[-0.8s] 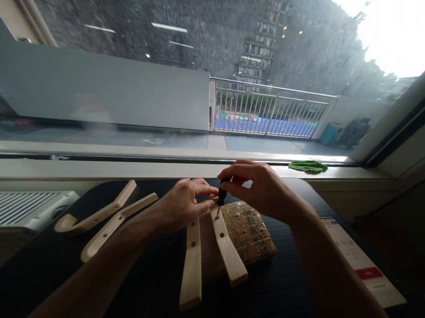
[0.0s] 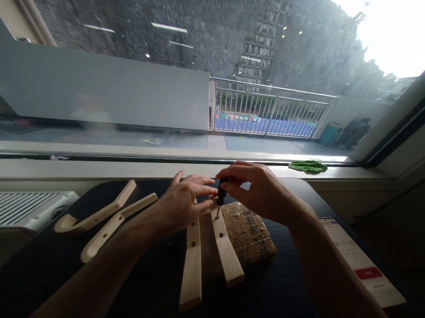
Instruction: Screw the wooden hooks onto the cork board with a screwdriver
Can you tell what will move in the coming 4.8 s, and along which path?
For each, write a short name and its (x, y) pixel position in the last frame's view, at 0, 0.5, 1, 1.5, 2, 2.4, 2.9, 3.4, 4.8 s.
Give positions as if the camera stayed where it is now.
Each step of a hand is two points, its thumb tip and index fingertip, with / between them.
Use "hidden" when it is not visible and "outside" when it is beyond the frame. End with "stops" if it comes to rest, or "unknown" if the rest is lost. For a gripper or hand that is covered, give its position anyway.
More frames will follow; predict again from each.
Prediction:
right hand: (229, 185)/(217, 182) (228, 186)/(217, 181) (228, 186)/(213, 183) (223, 187)/(219, 184) (227, 185)/(217, 182) (222, 189)/(221, 185) (228, 187)/(213, 181) (223, 190)/(222, 186) (219, 194)/(220, 189)

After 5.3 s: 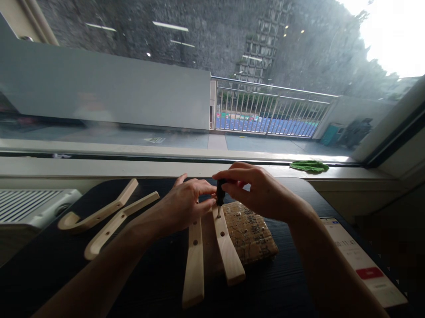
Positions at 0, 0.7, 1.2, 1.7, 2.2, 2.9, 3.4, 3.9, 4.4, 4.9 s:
right hand: (230, 186)/(212, 180) (220, 194)/(223, 188) (229, 188)/(214, 182) (228, 185)/(217, 179) (224, 186)/(219, 179) (228, 184)/(218, 180) (221, 185)/(221, 182) (230, 183)/(215, 179) (226, 185)/(217, 183) (226, 185)/(214, 180)

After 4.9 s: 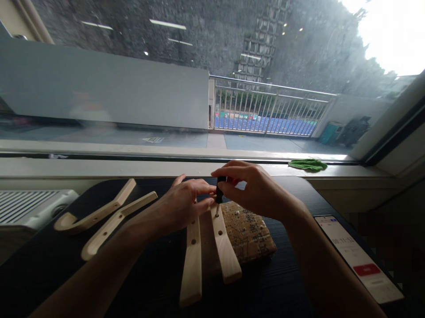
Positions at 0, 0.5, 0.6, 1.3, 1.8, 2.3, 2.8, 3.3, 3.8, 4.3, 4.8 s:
left hand: (216, 201)/(223, 195) (217, 200)/(224, 196) (216, 200)/(224, 197) (216, 203)/(223, 203) (214, 206)/(221, 203) (215, 205)/(220, 203) (214, 204)/(217, 207) (214, 202)/(219, 205) (212, 203)/(219, 206) (209, 204)/(214, 207) (212, 203)/(214, 207)
right hand: (224, 184)/(211, 179) (226, 184)/(215, 178) (226, 184)/(216, 180) (225, 183)/(219, 181) (222, 187)/(214, 187) (218, 190)/(222, 187) (225, 186)/(211, 179) (225, 189)/(223, 187) (218, 196)/(206, 191) (217, 191)/(210, 188) (216, 188)/(221, 187)

